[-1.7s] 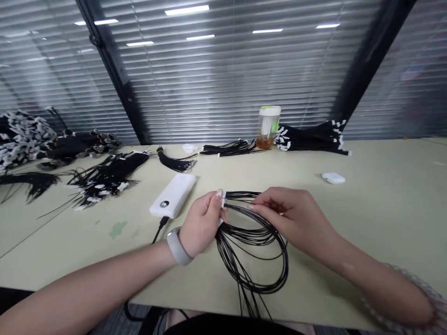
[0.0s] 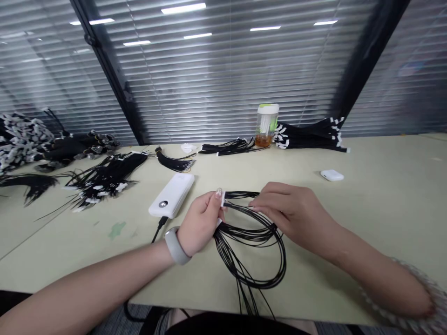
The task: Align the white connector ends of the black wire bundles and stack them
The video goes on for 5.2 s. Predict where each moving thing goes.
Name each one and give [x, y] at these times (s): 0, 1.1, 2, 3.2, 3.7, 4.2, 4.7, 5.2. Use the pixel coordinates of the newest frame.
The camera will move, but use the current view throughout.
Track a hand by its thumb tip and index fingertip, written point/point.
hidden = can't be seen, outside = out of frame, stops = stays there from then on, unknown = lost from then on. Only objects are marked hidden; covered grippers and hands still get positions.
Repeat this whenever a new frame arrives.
looped black wire bundle with white connectors: [249, 237] [250, 248] [244, 228] [253, 235] [250, 238] [250, 240] [249, 245] [247, 237]
left hand: [222, 191]/[224, 215] [234, 200]/[229, 226] [219, 187]/[219, 211] [223, 193]/[224, 216] [224, 194]/[224, 217] [225, 196]/[224, 220] [227, 202]/[226, 226] [225, 193]/[223, 217]
right hand: [259, 206]/[254, 215] [249, 213]/[249, 223] [241, 245]/[268, 257] [304, 166]/[303, 144] [249, 208]/[253, 215] [253, 211]/[260, 224] [247, 213]/[250, 225] [249, 212]/[253, 204]

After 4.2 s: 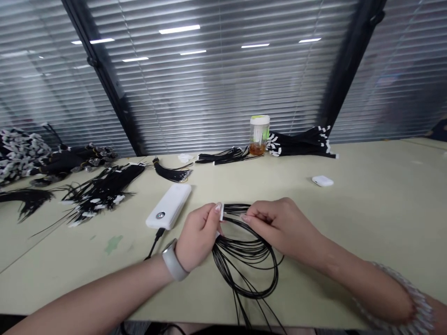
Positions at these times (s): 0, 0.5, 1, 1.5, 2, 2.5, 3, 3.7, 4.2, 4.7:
looped black wire bundle with white connectors: [245, 248] [245, 253] [243, 245] [241, 229] [244, 227] [247, 230] [245, 228] [247, 237] [245, 244] [246, 246]
left hand: [221, 205]/[221, 229] [223, 211]/[222, 235] [221, 203]/[219, 226] [207, 192]/[214, 213] [208, 194]/[214, 216] [210, 201]/[215, 221] [211, 199]/[215, 221] [212, 197]/[218, 219] [215, 200]/[219, 222] [217, 201]/[221, 226]
right hand: [248, 219]/[255, 232] [242, 222]/[245, 233] [244, 220]/[248, 212] [237, 250]/[252, 260] [235, 243]/[251, 258] [229, 242]/[239, 261] [237, 244]/[242, 255] [282, 186]/[274, 170] [248, 214]/[246, 221] [248, 215]/[246, 219]

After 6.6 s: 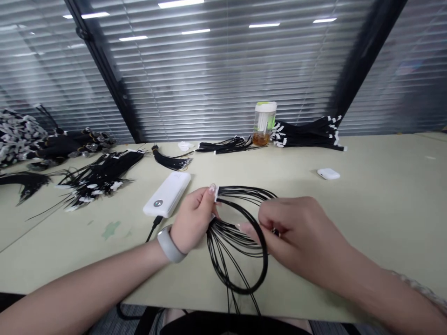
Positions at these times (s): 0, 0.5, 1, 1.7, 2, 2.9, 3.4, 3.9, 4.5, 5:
looped black wire bundle with white connectors: [238, 235] [245, 229] [244, 226] [242, 225] [246, 229] [251, 238] [251, 246] [250, 246] [250, 247] [247, 249]
left hand: [217, 187]/[217, 211] [219, 191]/[220, 214] [219, 192]/[222, 212] [212, 185]/[217, 207] [215, 187]/[219, 210] [222, 194]/[224, 219] [224, 200]/[226, 226] stops
right hand: [251, 228]/[277, 238] [229, 236]/[240, 251] [235, 236]/[245, 249] [263, 209]/[260, 216] [305, 158]/[291, 149] [296, 174]/[305, 135] [251, 214]/[254, 228] [251, 209]/[254, 224] [249, 210]/[253, 225] [241, 216]/[249, 231]

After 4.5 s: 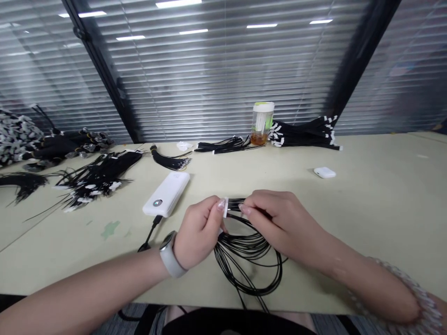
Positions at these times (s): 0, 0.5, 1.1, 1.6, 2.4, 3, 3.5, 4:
looped black wire bundle with white connectors: [248, 244] [245, 246] [241, 235] [243, 224] [244, 226] [242, 227] [244, 237] [242, 240]
left hand: [223, 201]/[223, 227] [224, 201]/[224, 224] [220, 189]/[218, 211] [216, 188]/[217, 211] [219, 190]/[217, 212] [215, 187]/[216, 210] [218, 189]/[219, 214] [220, 191]/[220, 218]
right hand: [247, 208]/[251, 222] [239, 215]/[247, 229] [248, 212]/[258, 205] [231, 238]/[237, 260] [230, 240]/[232, 251] [281, 170]/[269, 166] [247, 204]/[250, 214] [245, 209]/[247, 217]

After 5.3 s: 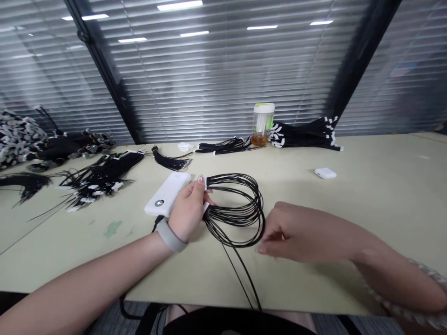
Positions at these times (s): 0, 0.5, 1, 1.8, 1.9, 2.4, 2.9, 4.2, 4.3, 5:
looped black wire bundle with white connectors: [235, 211] [237, 213] [240, 216] [243, 223] [244, 226] [243, 235] [243, 237] [238, 226] [236, 219] [240, 215]
left hand: [202, 178]/[212, 196] [206, 179]/[214, 198] [208, 181]/[215, 201] [212, 183]/[217, 206] [214, 185]/[218, 208] [216, 192]/[219, 216] [220, 194]/[222, 218] [211, 181]/[216, 202] [207, 180]/[214, 199] [204, 179]/[214, 198]
right hand: [259, 243]/[278, 257] [237, 234]/[252, 247] [253, 234]/[262, 247] [298, 191]/[287, 185] [313, 178]/[301, 171] [246, 208]/[245, 214] [251, 205]/[252, 215] [248, 209]/[255, 200] [251, 209]/[265, 204] [219, 234]/[218, 253]

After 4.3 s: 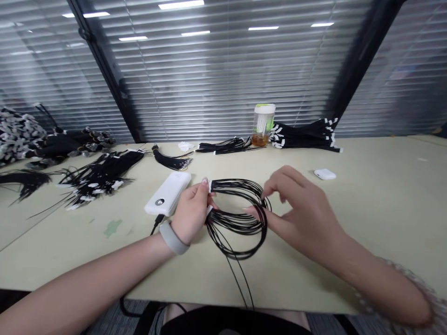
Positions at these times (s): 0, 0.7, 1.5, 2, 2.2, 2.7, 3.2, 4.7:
looped black wire bundle with white connectors: [237, 219] [241, 215] [241, 222] [244, 228] [244, 235] [243, 241] [241, 241] [236, 218]
left hand: [209, 179]/[216, 199] [206, 179]/[216, 198] [208, 181]/[216, 200] [213, 184]/[218, 205] [215, 187]/[219, 210] [219, 191]/[222, 215] [220, 193]/[221, 217] [207, 178]/[213, 198]
right hand: [253, 209]/[266, 204] [219, 234]/[219, 252] [276, 182]/[267, 164] [266, 198]/[263, 211] [253, 203]/[251, 214] [250, 215]/[250, 223] [251, 220]/[253, 229] [259, 195]/[262, 199]

